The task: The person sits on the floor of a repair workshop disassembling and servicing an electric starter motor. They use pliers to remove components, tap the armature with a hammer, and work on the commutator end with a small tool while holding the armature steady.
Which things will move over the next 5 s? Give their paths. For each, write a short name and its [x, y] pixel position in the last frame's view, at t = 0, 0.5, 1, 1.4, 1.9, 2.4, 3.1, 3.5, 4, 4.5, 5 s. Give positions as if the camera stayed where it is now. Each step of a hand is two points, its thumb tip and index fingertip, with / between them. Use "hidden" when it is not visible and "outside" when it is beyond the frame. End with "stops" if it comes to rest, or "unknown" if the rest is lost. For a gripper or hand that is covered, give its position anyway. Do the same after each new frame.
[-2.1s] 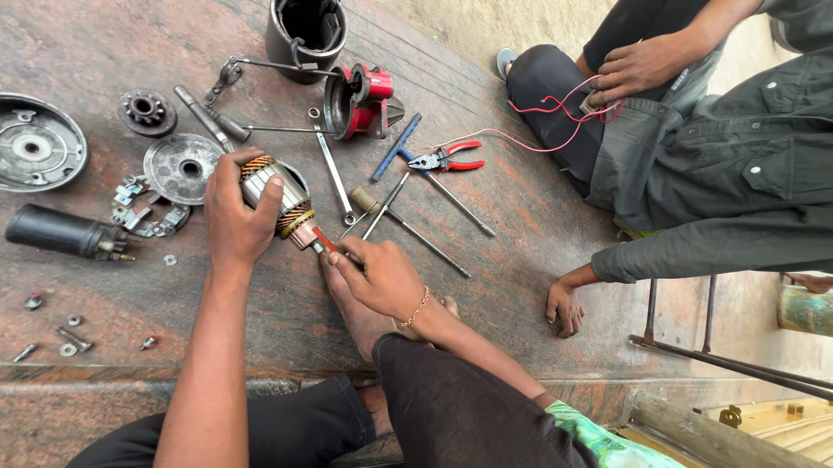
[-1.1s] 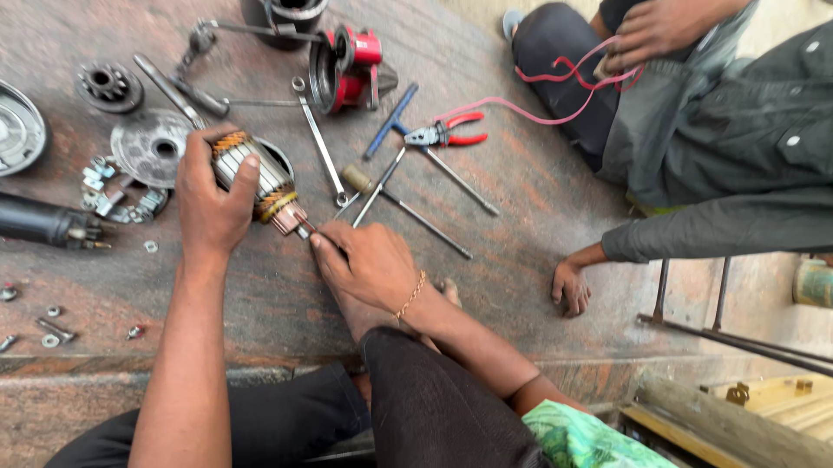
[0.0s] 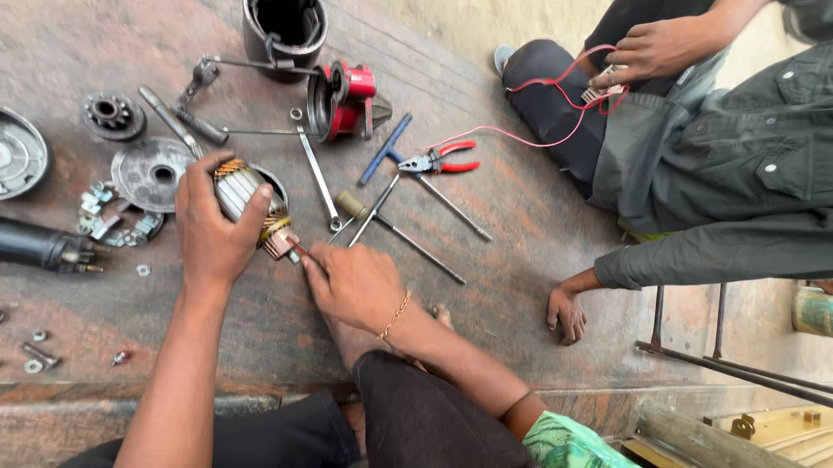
orange hacksaw blade: [302, 252] [308, 246] [327, 271] [358, 240] [348, 268] [339, 280] [333, 264] [332, 268] [329, 275] [330, 279] [340, 278]
right hand: [307, 263]/[315, 263] [313, 257]/[315, 247] [313, 269]/[295, 244] [353, 237]/[343, 240] [320, 256]/[311, 241] [316, 270]/[321, 270] [308, 248]/[323, 254] [315, 259]/[324, 259] [309, 267]/[325, 269] [307, 269]/[327, 268] [312, 280]/[325, 278]

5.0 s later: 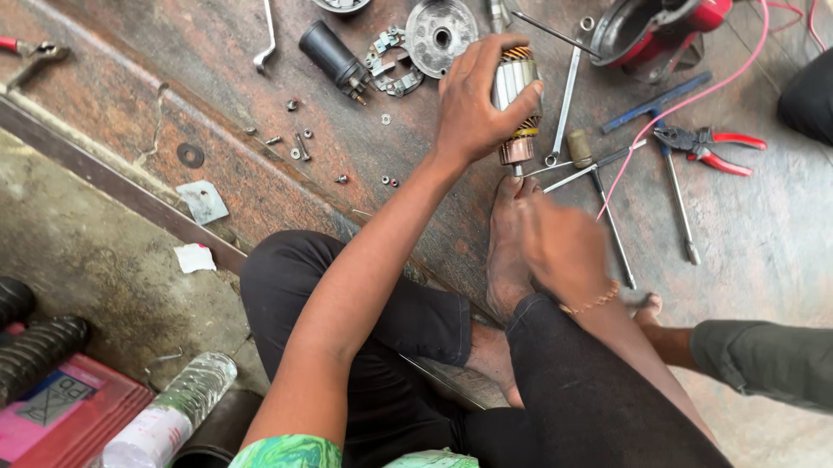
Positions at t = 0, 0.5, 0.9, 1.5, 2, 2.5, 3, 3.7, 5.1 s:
orange hacksaw blade: [547, 213] [557, 217] [549, 200] [549, 212] [553, 194] [550, 212] [546, 215] [540, 208] [571, 188]
right hand: [517, 201]/[528, 205] [544, 193]/[545, 201] [539, 183]/[542, 188] [535, 186]/[542, 192] [540, 178]/[547, 190] [539, 190]/[545, 197] [537, 193]/[531, 199] [530, 189]/[540, 195] [582, 166]/[547, 192]

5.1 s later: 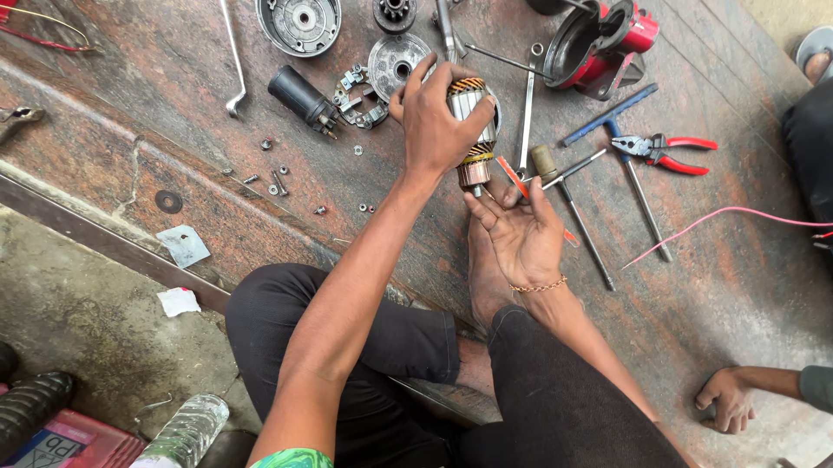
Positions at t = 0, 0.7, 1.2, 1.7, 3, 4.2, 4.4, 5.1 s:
orange hacksaw blade: [536, 202] [526, 219] [517, 223] [514, 223] [488, 256] [537, 199] [543, 195] [522, 217]
left hand: [491, 102]/[474, 82] [492, 100]/[470, 77] [495, 98]/[472, 75] [494, 95]/[471, 72] [489, 95]/[480, 72] [485, 140]/[458, 67] [489, 141]/[450, 72] [498, 127]/[469, 68]
right hand: [544, 180]/[514, 207] [514, 200]/[504, 206] [504, 201]/[508, 212] [501, 203]/[513, 212] [472, 248]/[478, 245] [556, 180]/[520, 207] [561, 177]/[526, 205] [508, 194]/[496, 209]

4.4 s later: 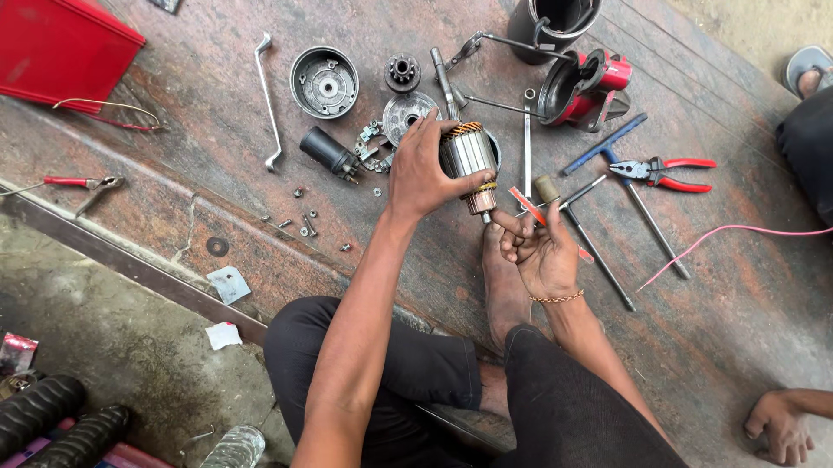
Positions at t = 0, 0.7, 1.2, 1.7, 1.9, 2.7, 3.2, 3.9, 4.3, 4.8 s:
orange hacksaw blade: [548, 224] [528, 245] [522, 244] [526, 251] [528, 246] [522, 243] [524, 239] [532, 249] stops
left hand: [490, 178]/[451, 122] [497, 165]/[468, 118] [494, 157]/[466, 117] [494, 154]/[468, 117] [494, 155]/[468, 118] [493, 152]/[468, 115] [494, 152]/[470, 115] [494, 152]/[469, 115] [496, 151]/[471, 113] [500, 148]/[475, 113]
right hand: [563, 206]/[533, 233] [513, 225]/[504, 239] [507, 224]/[516, 234] [511, 231]/[515, 246] [512, 228]/[516, 246] [506, 224]/[514, 230] [508, 221]/[516, 228] [515, 230]/[521, 250] [510, 228]/[516, 240] [516, 225]/[516, 242]

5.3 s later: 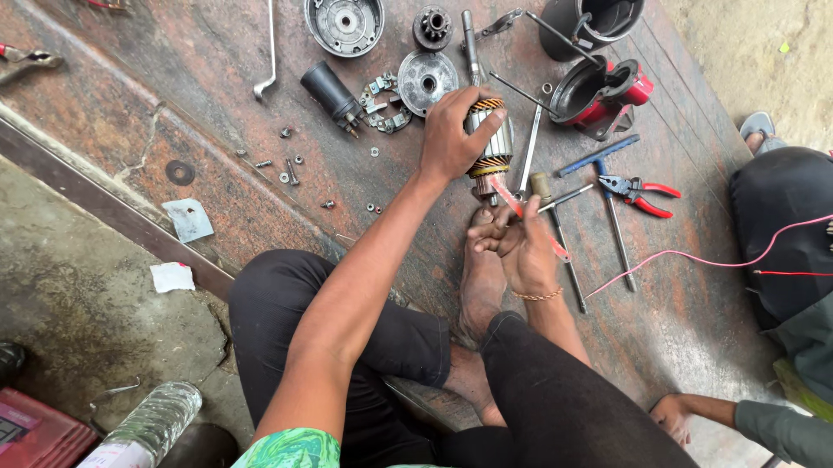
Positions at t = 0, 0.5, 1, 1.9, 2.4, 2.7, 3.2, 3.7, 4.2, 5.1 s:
orange hacksaw blade: [530, 221] [529, 224] [525, 238] [519, 233] [515, 244] [519, 247] [527, 240] [515, 233] stops
left hand: [503, 111]/[495, 99] [500, 117]/[483, 112] [510, 128]/[485, 85] [508, 122]/[488, 90] [508, 120]/[486, 96] [508, 123]/[488, 99] [511, 122]/[491, 98] stops
right hand: [545, 202]/[506, 225] [543, 204]/[503, 228] [518, 215]/[507, 235] [509, 210]/[506, 215] [495, 224]/[497, 224] [507, 225]/[500, 243] [512, 217]/[510, 238] [505, 215]/[509, 221] stops

